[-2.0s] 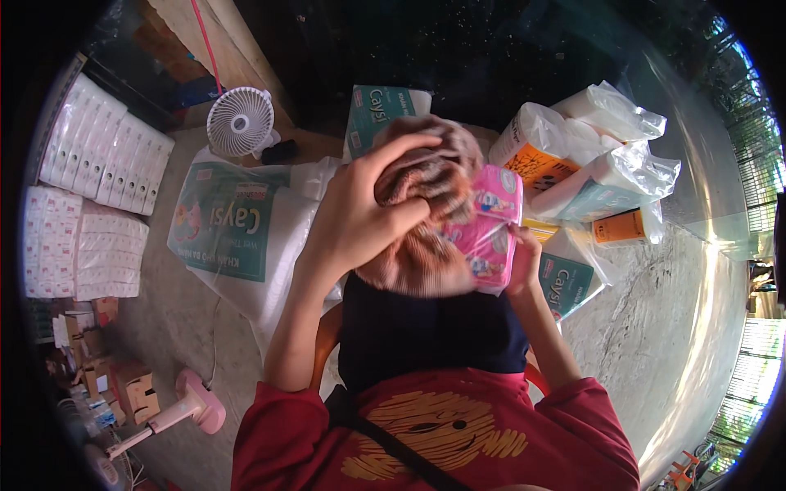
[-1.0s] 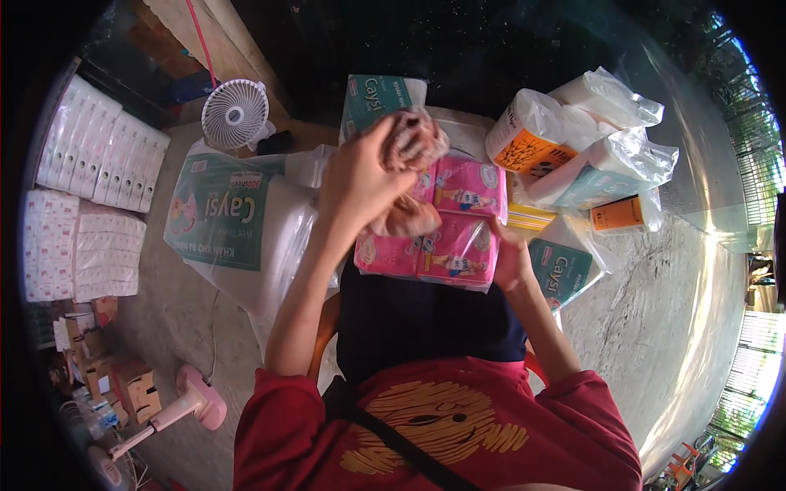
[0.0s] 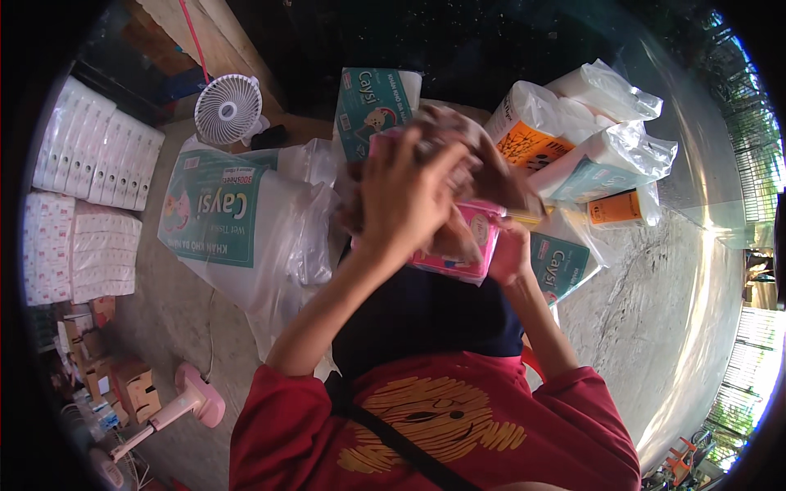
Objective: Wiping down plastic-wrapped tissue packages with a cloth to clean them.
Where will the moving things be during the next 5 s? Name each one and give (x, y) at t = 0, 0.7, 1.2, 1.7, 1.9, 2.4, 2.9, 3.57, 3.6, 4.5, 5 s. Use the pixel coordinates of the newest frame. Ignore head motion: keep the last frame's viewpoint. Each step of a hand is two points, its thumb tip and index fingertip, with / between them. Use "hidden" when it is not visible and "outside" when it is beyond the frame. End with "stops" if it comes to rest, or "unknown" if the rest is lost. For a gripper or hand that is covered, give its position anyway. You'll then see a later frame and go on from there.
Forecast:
orange and white patterned cloth: (454, 172) (461, 174) (351, 153) (413, 198) (399, 174) (386, 185) (374, 172) (378, 151) (370, 150) (394, 160) (402, 227)
long pink tissue package: (448, 227) (451, 229) (450, 201) (444, 204) (457, 217) (451, 204) (463, 195) (467, 199) (466, 200) (432, 217) (464, 209)
left hand: (437, 181)/(456, 149) (435, 185)/(459, 157) (319, 161)/(351, 101) (479, 248)/(507, 188) (447, 185)/(455, 145) (389, 129)/(380, 110) (388, 139)/(376, 85) (367, 158)/(379, 123) (355, 161)/(368, 122) (415, 127)/(398, 107) (408, 253)/(414, 210)
right hand: (504, 210)/(483, 185) (505, 217)/(482, 193) (522, 196)/(491, 184) (505, 205)/(476, 191) (504, 201)/(474, 193) (519, 197)/(489, 191) (525, 195)/(493, 184) (525, 195)/(493, 183) (525, 195)/(493, 183) (490, 217)/(467, 200) (509, 205)/(482, 193)

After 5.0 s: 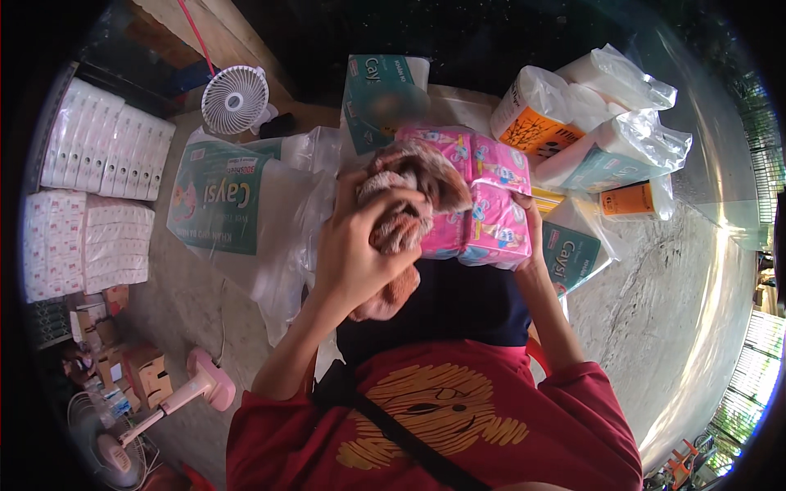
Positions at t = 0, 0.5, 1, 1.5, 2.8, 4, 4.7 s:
orange and white patterned cloth: (400, 215) (404, 185) (438, 154) (445, 243) (471, 150) (466, 200) (467, 248)
long pink tissue package: (469, 196) (470, 212) (446, 216) (432, 182) (427, 213) (435, 204) (437, 181)
left hand: (407, 241)/(412, 197) (437, 185)/(431, 123) (474, 151)/(462, 116) (464, 307)/(482, 275) (510, 166)/(506, 131) (469, 234)/(491, 191) (443, 286)/(480, 255)
right hand: (516, 194)/(489, 181) (510, 194)/(485, 181) (496, 202)/(473, 191) (505, 192)/(474, 185) (496, 206)/(470, 197) (510, 200)/(485, 192) (507, 193)/(470, 198)

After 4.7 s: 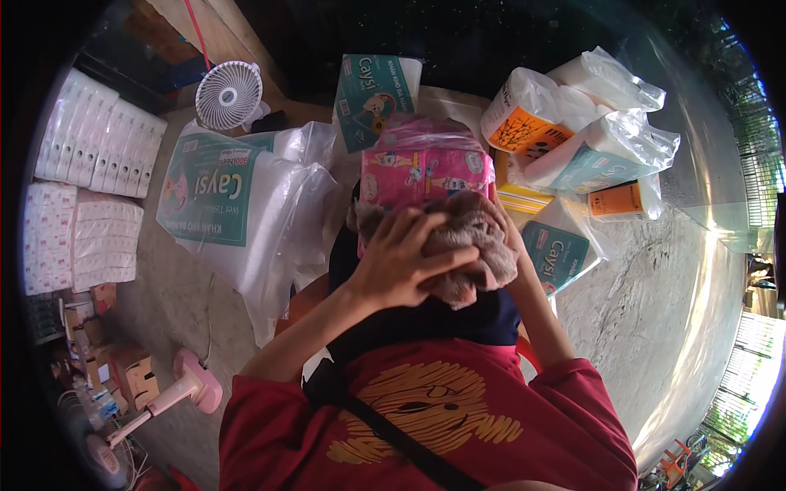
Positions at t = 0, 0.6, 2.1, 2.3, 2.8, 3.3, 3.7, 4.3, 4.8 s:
orange and white patterned cloth: (457, 243) (405, 149) (405, 149) (416, 152) (393, 109) (439, 125) (404, 112) (403, 108) (316, 72)
long pink tissue package: (427, 178) (433, 207) (431, 208) (439, 208) (439, 162) (426, 171) (425, 193) (418, 187) (443, 110)
left hand: (433, 282)/(471, 249) (399, 167)/(391, 127) (398, 168)/(388, 129) (414, 177)/(411, 132) (385, 128)/(383, 88) (435, 148)/(452, 109) (406, 116)/(412, 81) (403, 122)/(388, 79) (312, 77)/(282, 36)
right hand: (497, 190)/(460, 194) (489, 190)/(454, 189) (489, 191)/(454, 190) (496, 185)/(460, 179) (502, 142)/(461, 133) (491, 149)/(451, 140) (481, 170)/(468, 179) (391, 263)/(390, 210) (490, 133)/(494, 101)

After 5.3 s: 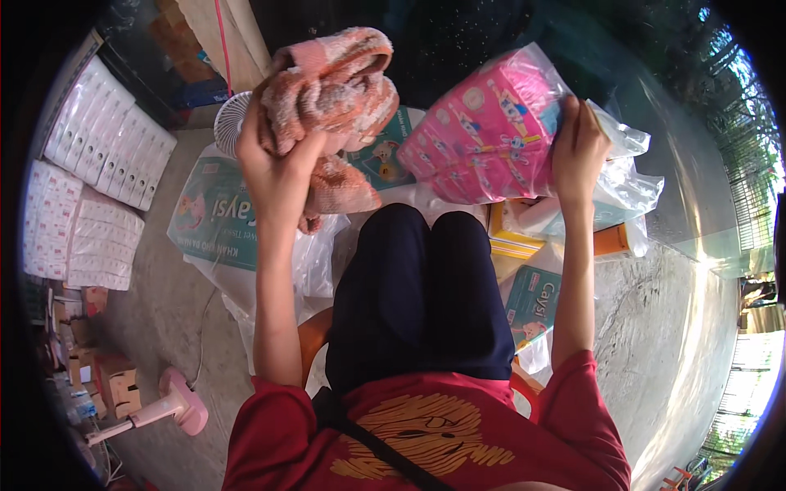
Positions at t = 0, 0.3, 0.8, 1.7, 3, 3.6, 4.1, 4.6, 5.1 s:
orange and white patterned cloth: (332, 110) (406, 111) (419, 139) (404, 151) (414, 137) (364, 94) (426, 166) (543, 241) (427, 158)
long pink tissue package: (485, 133) (494, 138) (482, 173) (482, 200) (485, 205) (507, 184) (487, 241) (450, 223) (479, 230)
left hand: (318, 123)/(289, 69) (422, 149)/(390, 89) (428, 160)/(406, 120) (411, 169)/(398, 137) (418, 141)/(395, 112) (385, 131)/(348, 80) (430, 181)/(424, 151) (519, 262)/(539, 227) (440, 178)/(430, 156)
right hand: (568, 101)/(566, 114) (555, 121)/(539, 136) (534, 160)/(514, 156) (562, 204)/(544, 202) (568, 200)/(546, 211) (654, 202)/(632, 179) (596, 231)/(580, 214) (594, 238)/(573, 221) (565, 235)/(565, 227)

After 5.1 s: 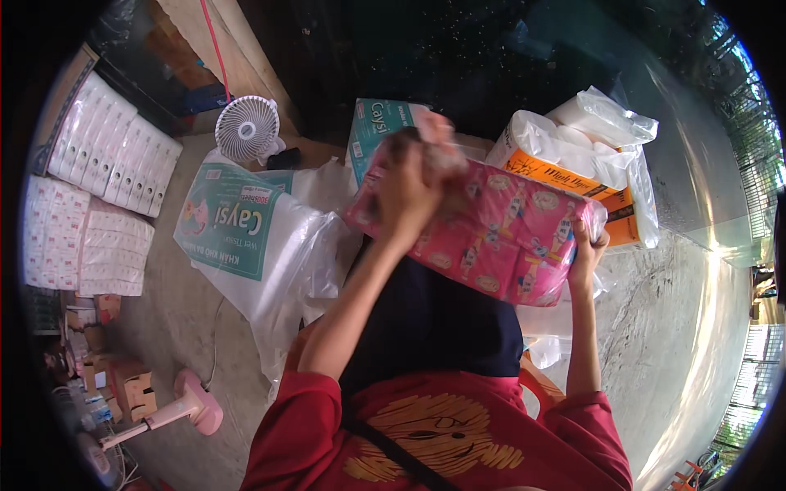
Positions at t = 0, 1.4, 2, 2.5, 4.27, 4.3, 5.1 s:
orange and white patterned cloth: (427, 153) (382, 139) (392, 164) (401, 179) (356, 132) (358, 129) (425, 165)
long pink tissue package: (485, 225) (466, 225) (474, 238) (475, 240) (495, 218) stops
left hand: (442, 173)/(431, 151) (392, 145)/(391, 121) (399, 169)/(391, 147) (409, 188)/(403, 160) (352, 136)/(340, 104) (362, 138)/(352, 105) (453, 174)/(433, 143)
right hand: (573, 227)/(573, 219) (563, 263)/(573, 253) (567, 238)/(557, 230) (544, 264)/(527, 246) (614, 269)/(606, 226) (609, 271)/(600, 226) unknown

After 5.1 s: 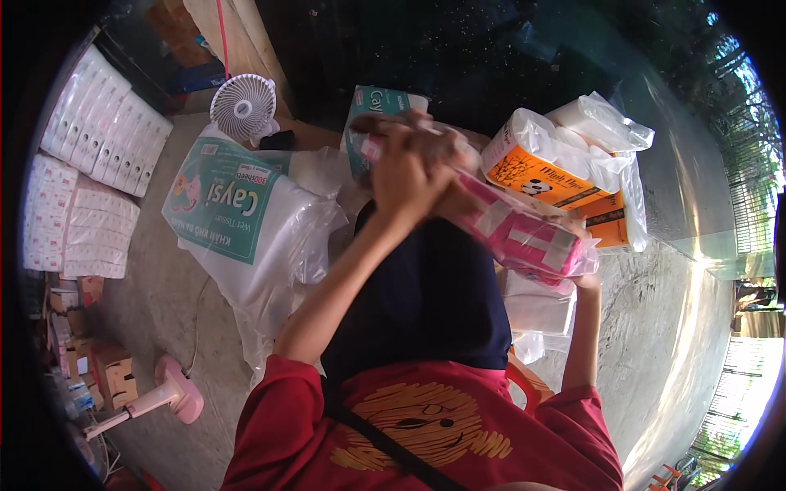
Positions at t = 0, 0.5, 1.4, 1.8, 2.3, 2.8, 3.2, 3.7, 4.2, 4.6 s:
orange and white patterned cloth: (426, 153) (463, 162) (442, 202) (380, 157) (429, 182) (458, 194) (536, 274) (453, 285) (453, 271) (453, 274)
long pink tissue package: (487, 214) (484, 216) (480, 258) (472, 246) (471, 250) (469, 239) (449, 227) (460, 216) (480, 131) (463, 95)
left hand: (454, 164)/(436, 132) (470, 174)/(449, 155) (467, 230)/(456, 178) (414, 154)/(408, 140) (438, 196)/(443, 180) (478, 213)/(478, 194) (562, 277)/(561, 250) (434, 255)/(466, 255) (401, 246)/(432, 240) (414, 262)/(447, 251)

